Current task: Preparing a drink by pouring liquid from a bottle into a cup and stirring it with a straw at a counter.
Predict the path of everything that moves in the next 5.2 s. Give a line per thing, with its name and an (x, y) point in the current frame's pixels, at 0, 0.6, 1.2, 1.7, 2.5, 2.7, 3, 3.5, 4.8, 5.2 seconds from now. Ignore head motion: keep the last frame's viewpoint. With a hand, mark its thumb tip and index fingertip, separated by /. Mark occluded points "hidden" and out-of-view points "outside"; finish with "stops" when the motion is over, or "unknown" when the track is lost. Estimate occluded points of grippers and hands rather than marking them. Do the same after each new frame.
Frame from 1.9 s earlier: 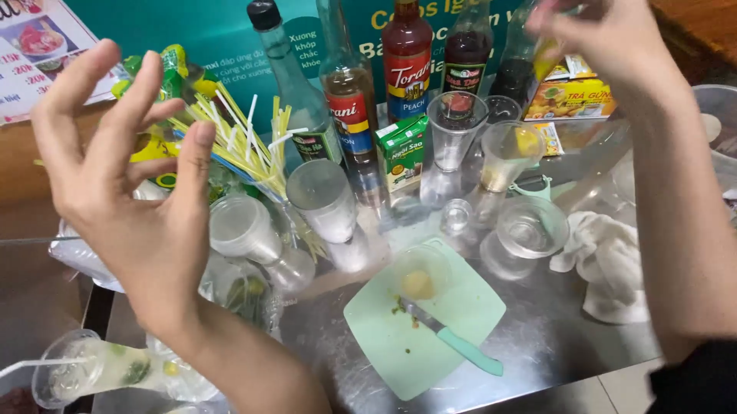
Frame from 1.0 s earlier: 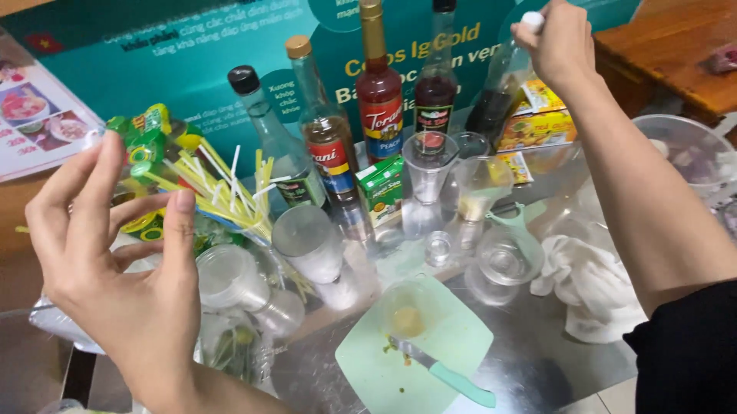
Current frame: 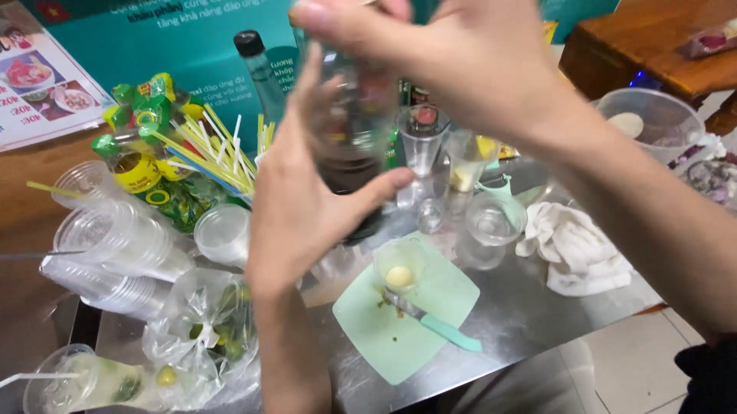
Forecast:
clear plastic bottle of dark liquid: (347, 138) (286, 213) (309, 230) (315, 240) (314, 244) (305, 236) (288, 233) (293, 229) (361, 249) (356, 244)
white bottle cap: hidden (309, 123) (347, 156) (377, 177) (377, 178) (402, 167) (455, 248) (476, 263) hidden hidden
small clear plastic cup: (400, 267) (400, 267) (400, 267) (400, 267) (400, 267) (400, 267) (400, 267) (400, 267) (450, 216) (449, 215)
left hand: (418, 176)/(307, 42) (319, 244)/(297, 189) (328, 267)/(328, 215) (330, 275)/(341, 234) (330, 275)/(335, 236) (326, 279)/(330, 232) (309, 275)/(309, 198) (316, 272)/(307, 196) (389, 275)/(364, 252) (379, 276)/(368, 245)
right hand: (308, 14)/(398, 41) (287, 135)/(301, 125) (346, 170)/(334, 144) (377, 198)/(385, 193) (376, 189)/(360, 166) (400, 180)/(386, 152) (455, 264)/(457, 246) (479, 280)/(492, 265) (434, 238)/(451, 199) (431, 237)/(455, 194)

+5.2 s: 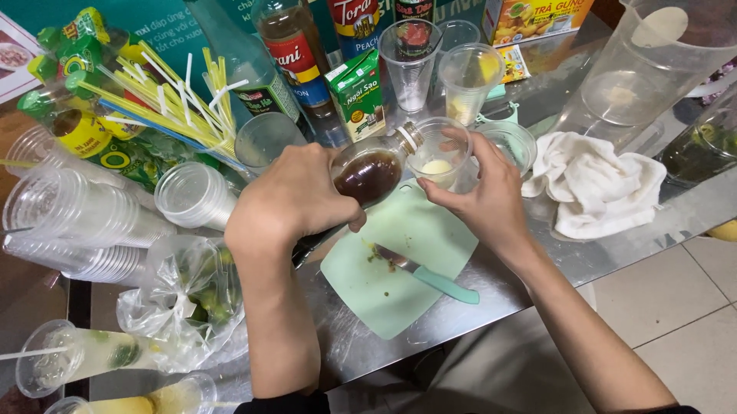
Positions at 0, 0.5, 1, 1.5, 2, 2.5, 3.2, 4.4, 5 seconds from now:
clear plastic bottle of dark liquid: (334, 195) (325, 195) (329, 199) (327, 202) (329, 200) (329, 200) (328, 203) (304, 200) (293, 200)
small clear plastic cup: (439, 154) (432, 154) (434, 154) (437, 149) (438, 147) (438, 147) (438, 150) (409, 151) (413, 149)
left hand: (356, 231)/(347, 196) (345, 225)/(336, 192) (351, 225)/(335, 190) (358, 224)/(341, 186) (360, 223)/(343, 185) (361, 222)/(343, 184) (358, 223)/(344, 182) (320, 227)/(309, 156) (312, 226)/(315, 166)
right hand: (421, 182)/(447, 128) (417, 186)/(439, 131) (419, 185)/(439, 129) (426, 183)/(446, 127) (424, 181)/(446, 126) (424, 180)/(447, 126) (424, 184)/(444, 129) (403, 185)/(410, 131) (405, 183)/(411, 123)

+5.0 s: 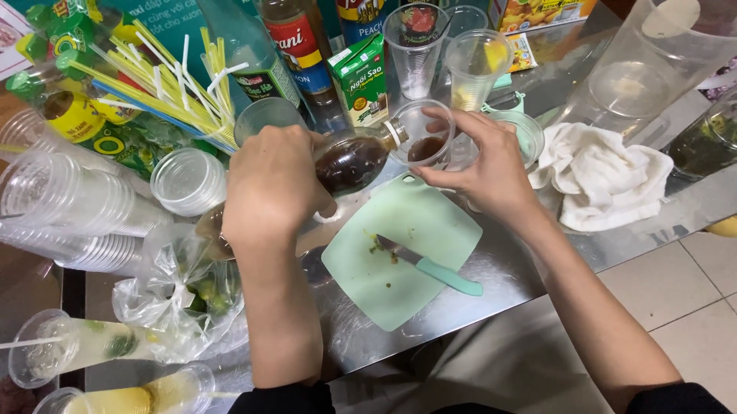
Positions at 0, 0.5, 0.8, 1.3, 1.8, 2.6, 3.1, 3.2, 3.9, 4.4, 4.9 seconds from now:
clear plastic bottle of dark liquid: (297, 189) (301, 189) (304, 187) (329, 180) (315, 169) (321, 165) (330, 175) (333, 177) (332, 178) (335, 182) (330, 186)
white bottle cap: (474, 206) (474, 206) (474, 206) (474, 206) (476, 204) (479, 202) (488, 149) (473, 98) (381, 74) (392, 92) (382, 96)
small clear plastic cup: (423, 137) (429, 139) (431, 142) (436, 136) (426, 150) (400, 189) stops
left hand: (316, 215)/(320, 154) (315, 215)/(323, 158) (313, 212)/(328, 153) (342, 221)/(337, 154) (339, 206)/(318, 132) (342, 204)/(319, 175) (357, 207)/(324, 178) (358, 210)/(338, 166) (355, 208)/(321, 182) (350, 214)/(338, 161) (352, 222)/(326, 192)
right hand: (412, 172)/(420, 110) (424, 177)/(431, 115) (427, 177)/(432, 118) (423, 169)/(429, 112) (414, 185)/(420, 131) (480, 220)/(469, 179) (461, 152)/(451, 114) (450, 101)/(447, 81) (408, 63)/(378, 47) (409, 97)/(387, 69) (401, 101)/(377, 81)

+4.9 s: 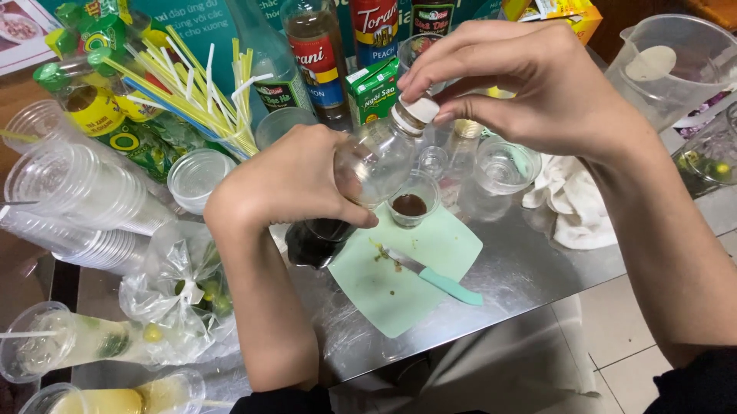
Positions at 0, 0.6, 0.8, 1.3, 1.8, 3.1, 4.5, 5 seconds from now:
clear plastic bottle of dark liquid: (351, 190) (352, 196) (356, 196) (367, 194) (365, 192) (360, 186) hidden hidden
white bottle cap: (419, 108) (427, 102) (432, 100) (447, 107) (445, 108) (432, 104) hidden hidden
left hand: (370, 225)/(347, 195) (372, 227)/(349, 207) (376, 224)/(347, 199) (389, 222)/(350, 200) (388, 221)/(352, 199) (380, 216)/(353, 192) (352, 140)/(291, 39) (345, 157)/(307, 98)
right hand: (429, 115)/(410, 95) (431, 117)/(420, 85) (434, 116)/(429, 85) (454, 117)/(429, 99) (443, 126)/(442, 103) (444, 118)/(426, 89) unknown

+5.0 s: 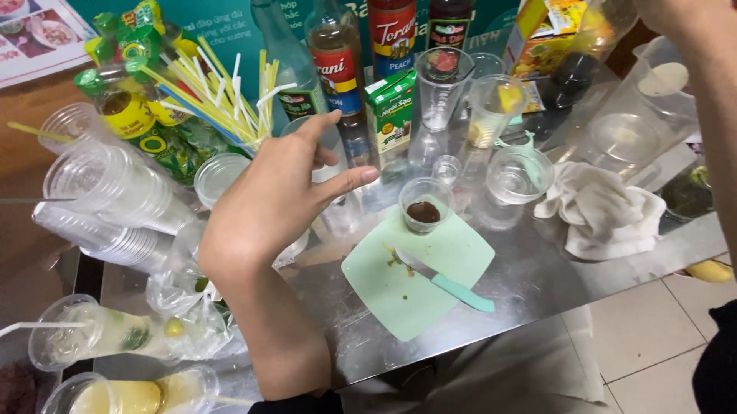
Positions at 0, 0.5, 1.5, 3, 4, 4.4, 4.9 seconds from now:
yellow straw: hidden hidden hidden hidden hidden (217, 57) (415, 167)
left hand: (374, 169)/(336, 111) (335, 169)/(299, 112) (57, 191)/(6, 155) outside (228, 101)/(216, 114) (74, 28)/(103, 49) (424, 154)/(414, 155)

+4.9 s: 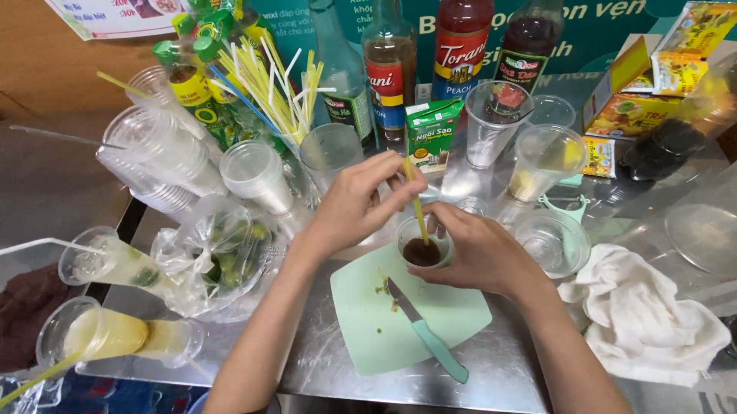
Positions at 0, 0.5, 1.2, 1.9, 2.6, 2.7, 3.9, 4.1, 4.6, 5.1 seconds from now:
yellow straw: (416, 201) (386, 211) (386, 223) (385, 227) (388, 238) (375, 231) (380, 228) stops
left hand: (427, 191)/(420, 188) (405, 221)/(379, 233) (400, 228)/(390, 235) (403, 232)/(398, 235) (404, 241)/(406, 240) (396, 231)/(399, 230) (404, 226)/(395, 232) (407, 230)/(397, 237) (399, 227)/(395, 230) (401, 231)/(401, 232)

